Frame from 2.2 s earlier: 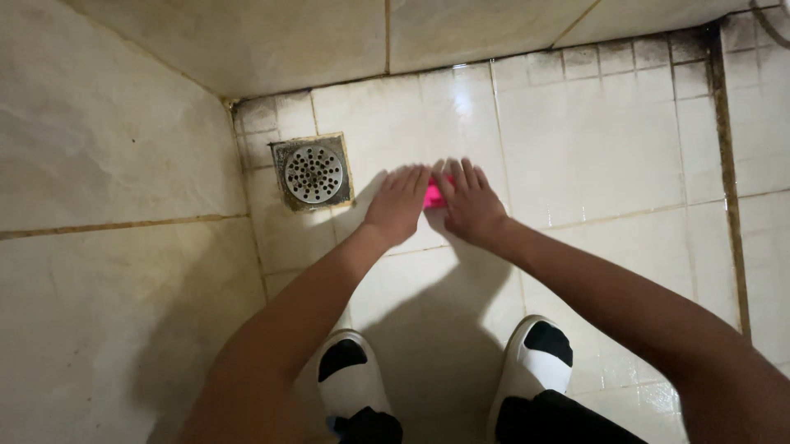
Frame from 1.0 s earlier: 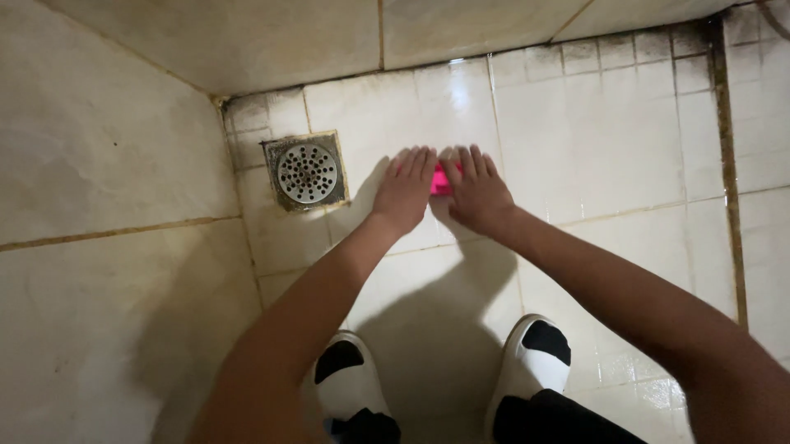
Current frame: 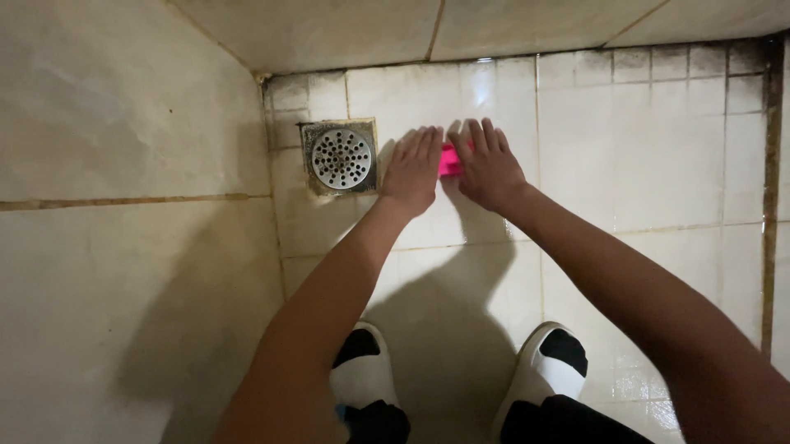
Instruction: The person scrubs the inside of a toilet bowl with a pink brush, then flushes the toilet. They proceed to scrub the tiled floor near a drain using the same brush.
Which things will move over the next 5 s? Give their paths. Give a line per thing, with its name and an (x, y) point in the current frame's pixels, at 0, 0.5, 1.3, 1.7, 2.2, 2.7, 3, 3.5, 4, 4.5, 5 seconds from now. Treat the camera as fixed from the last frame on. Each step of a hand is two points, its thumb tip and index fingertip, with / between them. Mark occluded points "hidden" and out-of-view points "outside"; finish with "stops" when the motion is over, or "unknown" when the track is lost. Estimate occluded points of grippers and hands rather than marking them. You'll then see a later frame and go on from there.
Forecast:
pink scrub brush: (449, 159) (445, 174) (451, 159) (456, 205) (458, 217) (452, 197) (447, 167) (443, 177) (443, 201) (436, 201) (435, 189)
left hand: (426, 173)/(440, 129) (417, 186)/(435, 147) (433, 163)/(439, 125) (437, 209)/(455, 176) (442, 218)/(453, 186) (432, 200)/(444, 169) (428, 174)/(440, 140) (425, 181)/(440, 152) (429, 209)/(439, 175) (426, 210)/(430, 171) (425, 196)/(427, 159)
right hand: (461, 179)/(457, 129) (463, 196)/(452, 145) (463, 177)/(460, 130) (472, 233)/(465, 179) (477, 243)/(467, 195) (468, 226)/(462, 175) (467, 187)/(455, 140) (463, 198)/(451, 151) (457, 232)/(450, 180) (449, 232)/(444, 177) (448, 219)/(443, 165)

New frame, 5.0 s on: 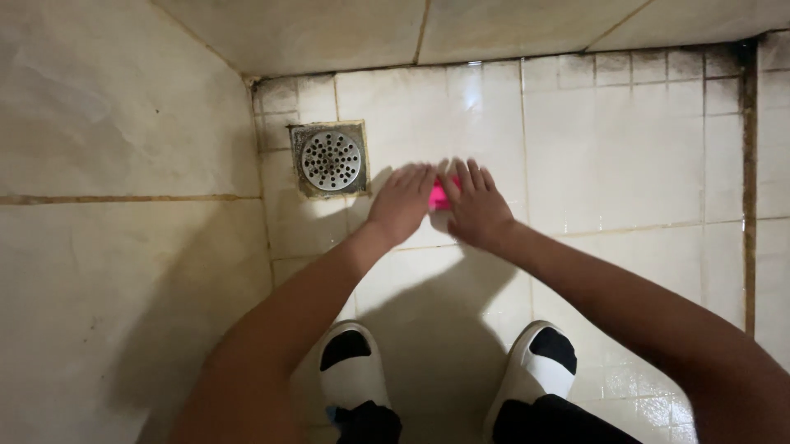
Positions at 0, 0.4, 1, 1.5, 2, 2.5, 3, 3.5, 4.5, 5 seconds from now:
pink scrub brush: (437, 194) (443, 162) (456, 169) (460, 189) (463, 220) (460, 222) (458, 193) (444, 179) (420, 178) (428, 202)
left hand: (428, 201)/(428, 163) (426, 165)/(434, 132) (439, 170)/(449, 137) (442, 192)/(457, 161) (446, 222)/(462, 190) (442, 222)/(457, 193) (437, 195)/(448, 163) (429, 179)/(435, 146) (396, 189)/(412, 153) (407, 205)/(423, 176)
right hand: (450, 224)/(445, 169) (450, 183)/(450, 134) (466, 191)/(465, 143) (477, 213)/(471, 163) (478, 247)/(472, 193) (476, 249)/(469, 198) (469, 222)/(465, 170) (455, 202)/(452, 156) (435, 198)/(425, 153) (441, 226)/(435, 179)

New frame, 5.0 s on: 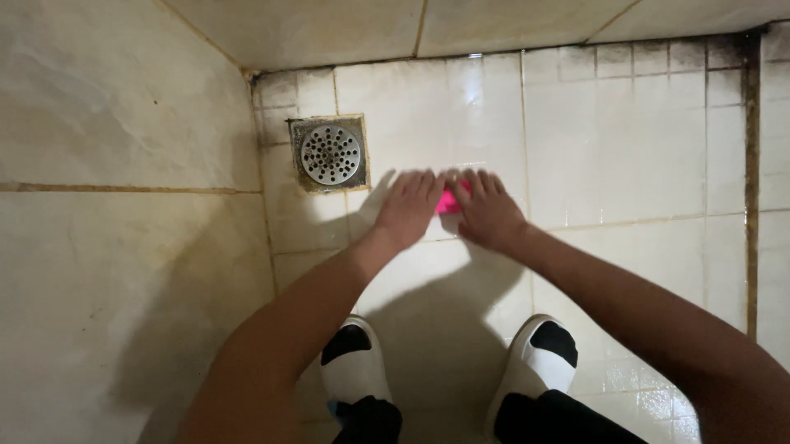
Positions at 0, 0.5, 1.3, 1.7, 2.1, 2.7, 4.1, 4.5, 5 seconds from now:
pink scrub brush: (447, 200) (452, 211) (450, 167) (439, 204) (431, 191) (435, 194) (431, 139) (425, 146) (426, 140)
left hand: (425, 204)/(441, 173) (430, 219)/(444, 187) (433, 173)/(442, 139) (421, 210)/(433, 179) (405, 198)/(418, 163) (413, 199)/(424, 169) (411, 147)/(420, 111) stops
right hand: (460, 225)/(454, 176) (464, 242)/(461, 194) (459, 191)/(456, 145) (452, 232)/(447, 183) (442, 216)/(437, 169) (448, 226)/(442, 175) (443, 169)/(438, 116) stops

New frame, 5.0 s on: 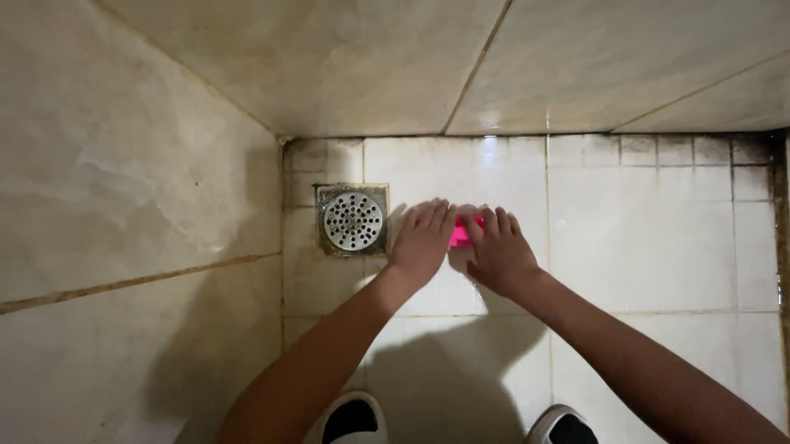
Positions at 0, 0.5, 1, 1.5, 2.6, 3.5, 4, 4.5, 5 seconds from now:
pink scrub brush: (458, 232) (453, 242) (458, 246) (499, 235) (491, 277) (488, 244) (491, 234) (490, 242) (490, 254)
left hand: (438, 236)/(448, 203) (433, 245)/(440, 212) (441, 237)/(445, 209) (480, 238)/(487, 209) (471, 274)/(487, 246) (468, 245)/(478, 213) (471, 239)/(482, 208) (472, 245)/(483, 211) (468, 254)/(487, 224)
right hand: (469, 264)/(468, 214) (465, 276)/(464, 223) (469, 274)/(470, 221) (512, 268)/(507, 219) (500, 310)/(503, 259) (501, 262)/(502, 219) (501, 263)/(502, 215) (503, 269)/(502, 220) (501, 281)/(501, 232)

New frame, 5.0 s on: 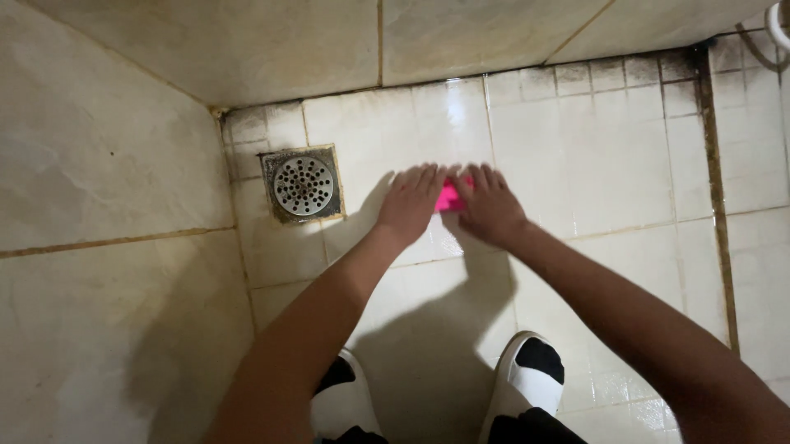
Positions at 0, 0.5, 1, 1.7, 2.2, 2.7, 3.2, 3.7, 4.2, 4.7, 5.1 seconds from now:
pink scrub brush: (447, 196) (440, 224) (445, 210) (451, 215) (457, 216) (452, 218) (452, 198) (459, 186) (453, 197) (448, 202) (446, 229)
left hand: (426, 199)/(441, 167) (421, 227)/(434, 194) (426, 213)/(438, 180) (432, 215)/(447, 185) (438, 218)/(451, 188) (433, 221)/(443, 190) (436, 201)/(444, 168) (440, 190)/(448, 157) (436, 205)/(445, 172) (433, 208)/(442, 175) (431, 237)/(443, 200)
right hand: (460, 220)/(454, 173) (454, 252)/(447, 201) (460, 236)/(455, 186) (464, 244)/(460, 195) (469, 240)/(468, 191) (459, 244)/(460, 192) (463, 223)/(459, 173) (470, 208)/(467, 161) (465, 216)/(461, 173) (465, 225)/(455, 178) (463, 252)/(454, 205)

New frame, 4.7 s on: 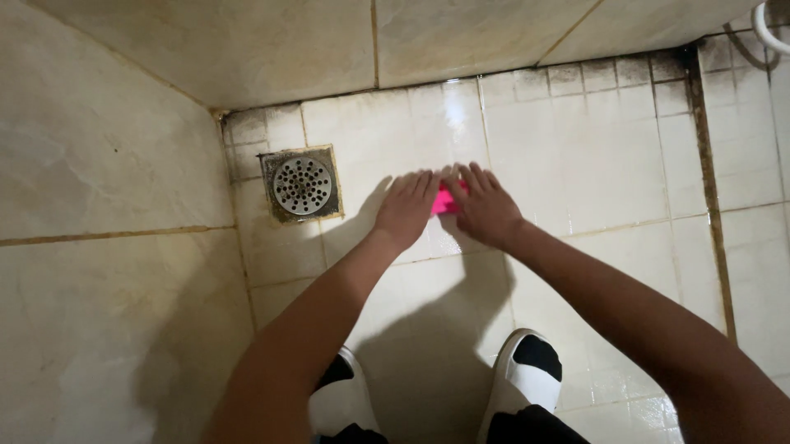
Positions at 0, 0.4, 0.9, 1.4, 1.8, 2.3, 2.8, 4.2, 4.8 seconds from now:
pink scrub brush: (442, 200) (440, 227) (444, 193) (441, 195) (441, 196) (442, 196) (443, 205) (444, 219) (442, 226)
left hand: (427, 206)/(436, 173) (425, 234)/(437, 198) (423, 199)/(434, 166) (418, 191)/(429, 167) (419, 192)/(431, 166) (419, 193)/(433, 167) (420, 200)/(433, 177) (424, 215)/(436, 190) (425, 222)/(436, 198)
right hand: (459, 222)/(448, 175) (457, 249)/(448, 202) (459, 205)/(453, 168) (466, 201)/(449, 174) (466, 203)/(448, 175) (466, 202)/(448, 175) (466, 211)/(446, 181) (466, 225)/(447, 200) (468, 241)/(447, 207)

